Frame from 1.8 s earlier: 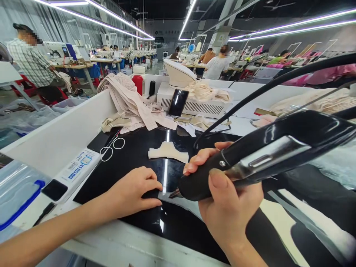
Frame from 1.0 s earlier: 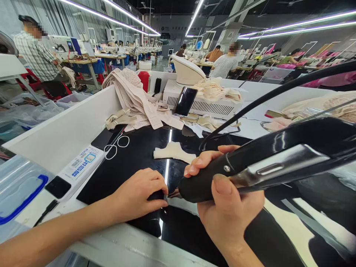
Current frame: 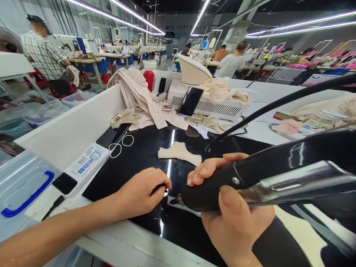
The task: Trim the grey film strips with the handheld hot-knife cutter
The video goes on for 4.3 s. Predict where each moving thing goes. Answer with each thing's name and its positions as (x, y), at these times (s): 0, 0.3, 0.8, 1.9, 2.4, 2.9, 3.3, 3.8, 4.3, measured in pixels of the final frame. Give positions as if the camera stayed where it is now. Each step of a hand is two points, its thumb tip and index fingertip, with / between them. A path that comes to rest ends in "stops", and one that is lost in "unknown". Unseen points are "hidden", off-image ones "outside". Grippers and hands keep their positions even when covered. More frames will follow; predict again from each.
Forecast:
black hot-knife cutter: (273, 174) (290, 175) outside (320, 190) (318, 210) (336, 215) outside outside outside
translucent grey film strip: (188, 208) (192, 210) (198, 215) (196, 217) (191, 216) (191, 208) (187, 197) (187, 200) (186, 202)
left hand: (163, 187)/(171, 191) (158, 192)/(174, 203) (174, 211)/(189, 204) (183, 242)/(197, 205) (184, 244)/(198, 203) (179, 231)/(184, 213) (168, 175)/(173, 178) (192, 236)/(197, 196) (190, 239)/(197, 197)
right hand: (220, 177)/(230, 158) (226, 176)/(235, 159) (281, 184)/(286, 165) (259, 185)/(267, 167) (266, 205)/(264, 176) (289, 213)/(280, 178) (316, 191)/(316, 170) (269, 174)/(284, 159) (261, 177)/(276, 165)

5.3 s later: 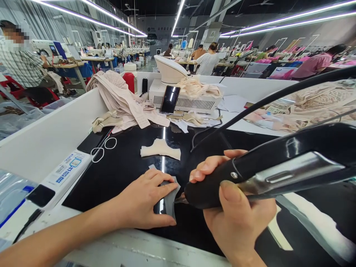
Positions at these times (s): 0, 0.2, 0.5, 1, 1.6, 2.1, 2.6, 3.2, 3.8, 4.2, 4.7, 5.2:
black hot-knife cutter: (273, 166) (272, 166) (277, 188) (294, 181) (286, 167) (272, 182) (276, 179) (278, 185) (271, 196) (309, 183) (318, 178) (333, 178)
translucent grey film strip: (170, 194) (170, 194) (170, 194) (176, 190) (178, 204) (175, 203) (175, 204) (179, 200) (178, 199) (182, 203) stops
left hand: (174, 226)/(179, 187) (174, 226)/(179, 187) (174, 226)/(181, 187) (168, 203)/(173, 196) (170, 210)/(177, 205) (171, 216)/(178, 205) (168, 209)/(177, 203) (166, 228)/(178, 212) (166, 231)/(178, 211) (173, 232)/(178, 213) (175, 235)/(186, 217) (173, 233)/(185, 217)
right hand: (217, 172)/(227, 154) (214, 172)/(224, 156) (226, 191)/(233, 166) (246, 184)/(252, 162) (236, 172)/(245, 154) (223, 188)/(231, 161) (221, 181)/(233, 160) (226, 189)/(234, 164) (218, 199)/(224, 173) (261, 176)/(271, 159) (252, 178)/(265, 162) (263, 174)/(281, 161)

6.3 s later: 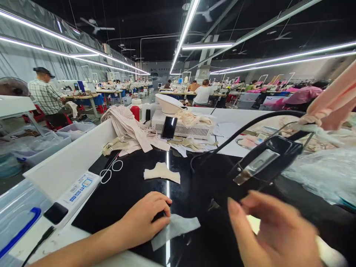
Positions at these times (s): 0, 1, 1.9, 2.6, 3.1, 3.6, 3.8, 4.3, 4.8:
translucent grey film strip: (175, 227) (163, 170) (162, 173) hidden hidden hidden hidden hidden hidden
translucent grey film strip: hidden hidden (314, 257) (314, 257) (314, 257) (291, 237) (284, 228) outside outside
left hand: (167, 219)/(169, 222) (158, 166)/(157, 165) (157, 170)/(156, 171) (195, 221)/(196, 224) outside outside/(262, 265) outside outside outside
right hand: (218, 203)/(221, 193) (168, 166)/(166, 169) (174, 226)/(172, 227) (281, 265)/(269, 265) (282, 261)/(269, 265) (292, 248)/(284, 254) (318, 235)/(298, 235) outside outside

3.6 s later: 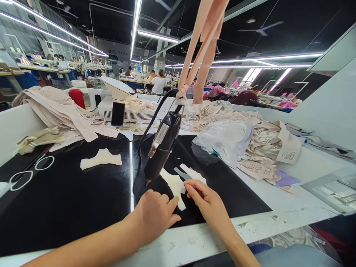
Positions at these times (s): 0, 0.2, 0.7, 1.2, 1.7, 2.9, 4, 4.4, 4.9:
translucent grey film strip: (185, 177) (182, 172) (188, 201) (151, 247) (111, 249) (59, 258) (111, 201) (108, 203) (108, 203)
translucent grey film strip: hidden hidden hidden hidden hidden hidden (193, 186) (193, 186) (187, 174)
left hand: (178, 219)/(175, 199) (178, 216)/(174, 201) (169, 202)/(170, 206) (161, 227)/(153, 219) (117, 224)/(112, 217) (71, 227)/(74, 221) (114, 185)/(117, 186) (109, 179)/(111, 181) (108, 184)/(110, 184)
right hand: (185, 183)/(183, 188) (194, 170)/(189, 174) (211, 211)/(193, 206) (171, 230)/(159, 229) (135, 238)/(133, 231) (107, 252)/outside (135, 200)/(134, 208) (168, 199)/(165, 201) (188, 181)/(188, 185)

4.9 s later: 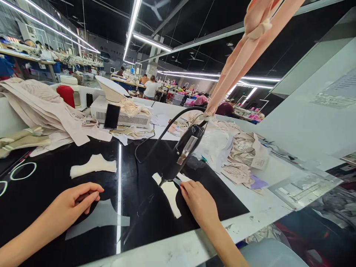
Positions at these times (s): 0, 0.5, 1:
translucent grey film strip: (180, 180) (186, 199) (96, 218)
left hand: (101, 193)/(102, 193) (100, 192)/(102, 193) (102, 199)/(106, 212)
right hand: (181, 187)/(180, 191) (192, 185)/(186, 193) (106, 197)/(102, 214)

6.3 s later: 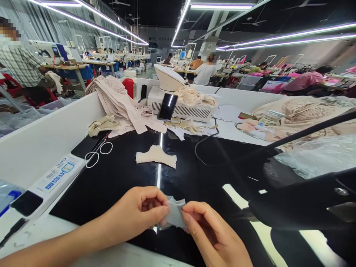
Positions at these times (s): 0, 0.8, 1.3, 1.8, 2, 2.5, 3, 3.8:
translucent grey film strip: (174, 213) (167, 210) (166, 210) (166, 209) (167, 205) (169, 201) (169, 200) (177, 217)
translucent grey film strip: (175, 214) (167, 210) (166, 211) (166, 210) (168, 206) (169, 201) (170, 200) (177, 217)
left hand: (172, 208)/(168, 215) (160, 204)/(157, 211) (159, 205)/(156, 211) (157, 200)/(155, 205) (162, 210)/(167, 211) (173, 219)/(171, 215) (174, 219)/(172, 214) (175, 227)/(169, 217)
right hand: (185, 212)/(182, 215) (178, 213)/(171, 207) (178, 212)/(171, 207) (177, 210)/(171, 211) (177, 211)/(171, 211) (179, 211)/(171, 212) (177, 212)/(171, 214) unknown

